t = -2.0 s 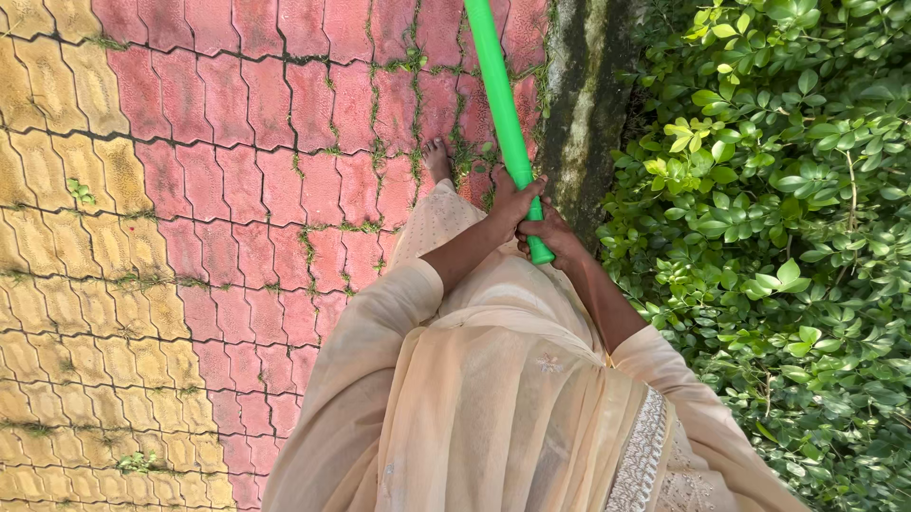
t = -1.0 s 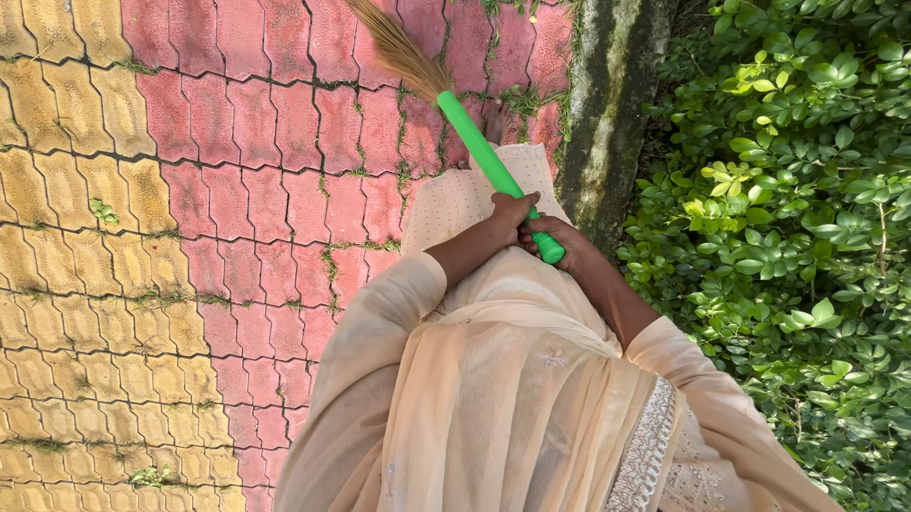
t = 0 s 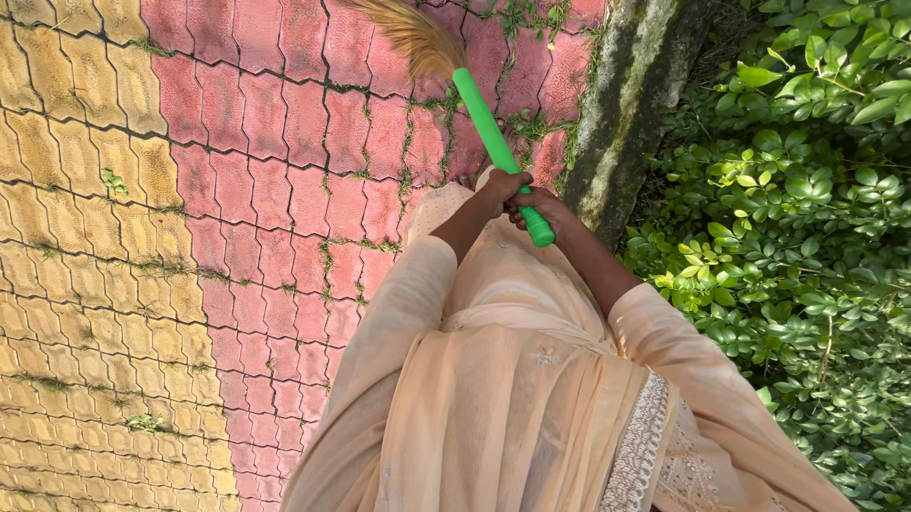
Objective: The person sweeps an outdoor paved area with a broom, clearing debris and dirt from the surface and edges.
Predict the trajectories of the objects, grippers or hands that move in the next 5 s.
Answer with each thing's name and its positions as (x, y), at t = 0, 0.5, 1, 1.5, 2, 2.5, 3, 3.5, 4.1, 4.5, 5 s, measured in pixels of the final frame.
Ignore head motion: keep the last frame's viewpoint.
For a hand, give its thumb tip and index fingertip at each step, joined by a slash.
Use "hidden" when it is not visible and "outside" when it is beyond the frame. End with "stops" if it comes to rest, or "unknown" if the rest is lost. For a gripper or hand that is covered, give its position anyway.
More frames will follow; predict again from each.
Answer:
grass broom with green handle: (474, 107) (465, 53) outside outside outside outside outside outside outside outside outside
left hand: (532, 178)/(525, 186) (520, 130)/(513, 129) (495, 51)/(489, 57) (420, 25)/(417, 43) outside outside outside outside outside outside outside
right hand: (512, 201)/(510, 200) (496, 171)/(497, 157) (461, 70)/(461, 72) (402, 54)/(403, 60) outside outside outside outside outside outside outside

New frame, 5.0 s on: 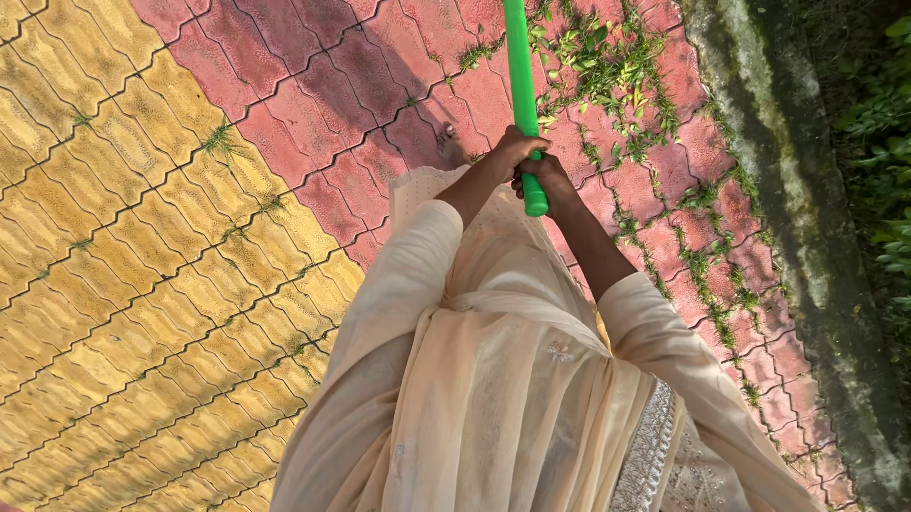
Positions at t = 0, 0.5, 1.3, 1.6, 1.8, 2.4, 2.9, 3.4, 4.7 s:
grass broom with green handle: (521, 78) (622, 208) (614, 239) (578, 185) (586, 207) (596, 263) (600, 340) (634, 317) (719, 352)
left hand: (549, 141)/(539, 147) (570, 270)/(567, 254) (560, 277)/(555, 256) (541, 259)/(527, 246) (548, 298)/(534, 276) (548, 329)/(533, 307) (545, 349)/(539, 338) (563, 373)/(559, 341) (668, 406)/(657, 399)
right hand: (522, 167)/(519, 166) (543, 258)/(541, 261) (538, 263)/(543, 261) (516, 269)/(524, 259) (520, 310)/(531, 298) (523, 332)/(528, 325) (534, 330)/(541, 330) (554, 386)/(560, 376) (670, 428)/(667, 413)

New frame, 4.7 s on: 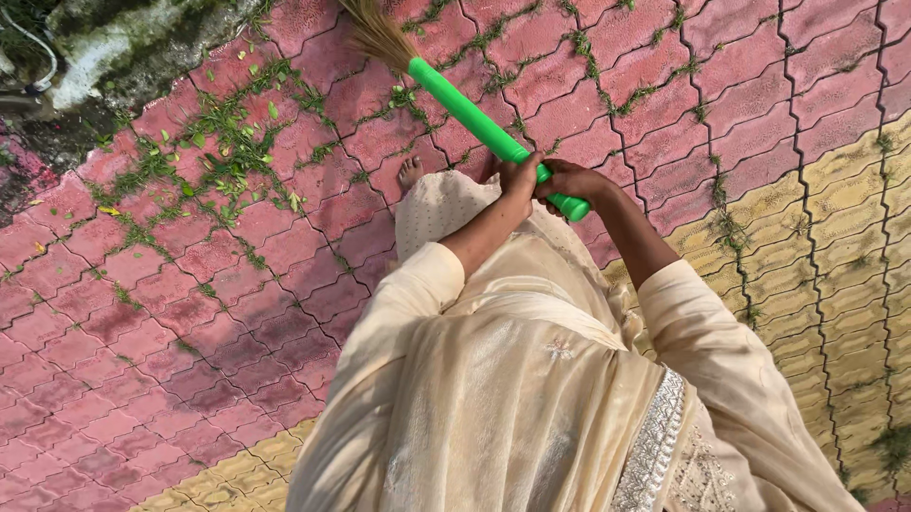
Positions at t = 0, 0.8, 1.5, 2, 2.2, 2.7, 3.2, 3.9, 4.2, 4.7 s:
grass broom with green handle: (455, 102) (552, 86) (482, 110) (567, 42) (506, 94) (527, 71) (403, 139) (395, 125) (416, 103) (328, 187)
left hand: (541, 158)/(536, 165) (660, 147)/(648, 157) (563, 137)/(549, 147) (595, 137)/(585, 138) (559, 142)/(553, 150) (578, 132)/(560, 132) (519, 145)/(501, 144) (485, 136)/(482, 140) (511, 138)/(492, 142) (418, 186)/(419, 191)
right hand: (535, 196)/(530, 181) (661, 200)/(656, 169) (568, 179)/(560, 166) (569, 174)/(570, 168) (539, 186)/(542, 187) (561, 177)/(561, 170) (535, 191)/(523, 176) (493, 184)/(486, 163) (509, 193)/(505, 172) (430, 227)/(427, 217)

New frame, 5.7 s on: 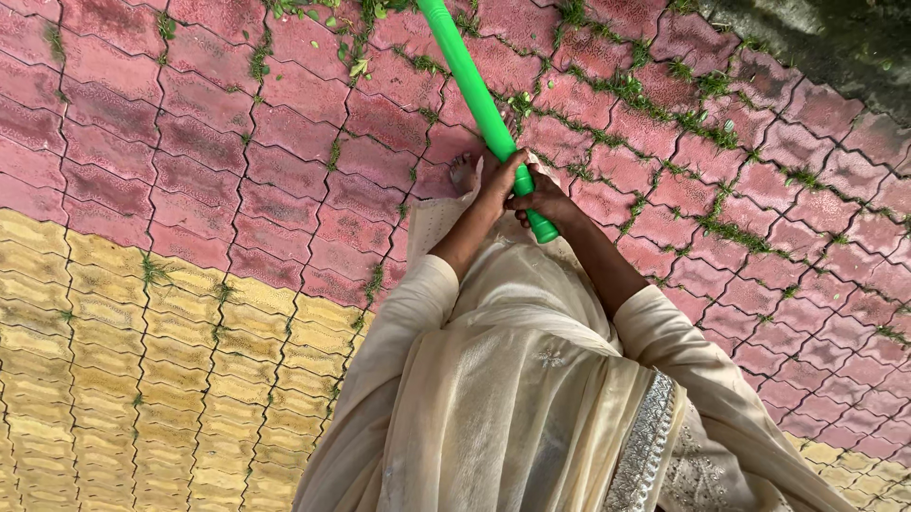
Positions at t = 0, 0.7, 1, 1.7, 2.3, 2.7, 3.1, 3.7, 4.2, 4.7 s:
grass broom with green handle: (475, 94) outside outside outside outside outside outside outside outside outside
left hand: (525, 153)/(525, 158) (538, 59)/(525, 66) (578, 36)/(571, 51) outside outside outside outside outside outside outside
right hand: (509, 204)/(516, 183) (538, 111)/(536, 93) (538, 76)/(539, 77) (529, 17)/(531, 18) outside outside outside outside outside outside

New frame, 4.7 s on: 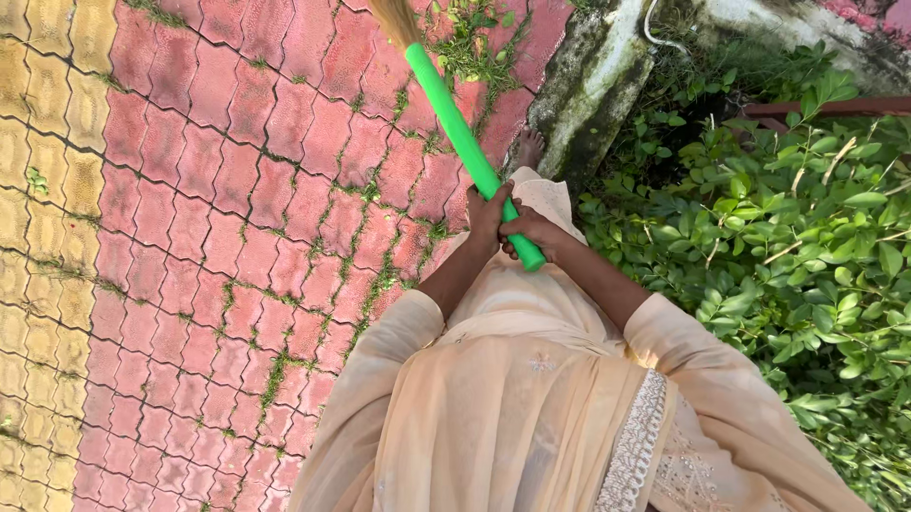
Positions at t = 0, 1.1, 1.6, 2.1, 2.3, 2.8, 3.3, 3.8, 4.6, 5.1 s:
grass broom with green handle: (448, 114) (420, 155) (492, 152) (550, 159) (551, 166) (525, 146) (504, 159) (496, 123) (556, 21) (577, 8)
left hand: (509, 186)/(501, 190) (506, 200)/(494, 206) (533, 212)/(512, 207) (570, 210)/(553, 196) (574, 228)/(547, 211) (549, 213)/(536, 209) (550, 221)/(530, 213) (535, 198)/(516, 192) (587, 109)/(561, 96) (584, 95)/(562, 84)
right hand: (500, 226)/(500, 216) (494, 226)/(494, 225) (511, 249)/(513, 237) (541, 228)/(541, 226) (540, 258)/(544, 249) (524, 220)/(526, 221) (524, 237)/(524, 237) (510, 234)/(511, 227) (557, 144)/(557, 139) (553, 103)/(553, 104)

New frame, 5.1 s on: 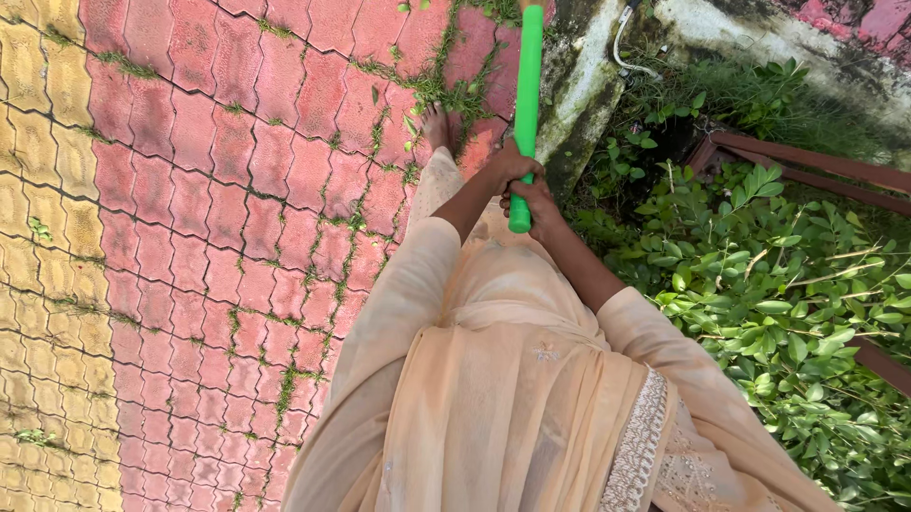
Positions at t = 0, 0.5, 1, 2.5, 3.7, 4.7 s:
grass broom with green handle: (528, 92) (395, 65) (491, 37) outside outside outside
left hand: (540, 169)/(522, 154) (486, 146)/(464, 150) (496, 127)/(476, 101) (475, 52)/(463, 47) (619, 28)/(581, 27) (604, 74)/(584, 83)
right hand: (508, 187)/(510, 185) (477, 173)/(475, 167) (457, 140)/(468, 128) (432, 62)/(435, 62) (585, 70)/(590, 51) (599, 82)/(589, 90)

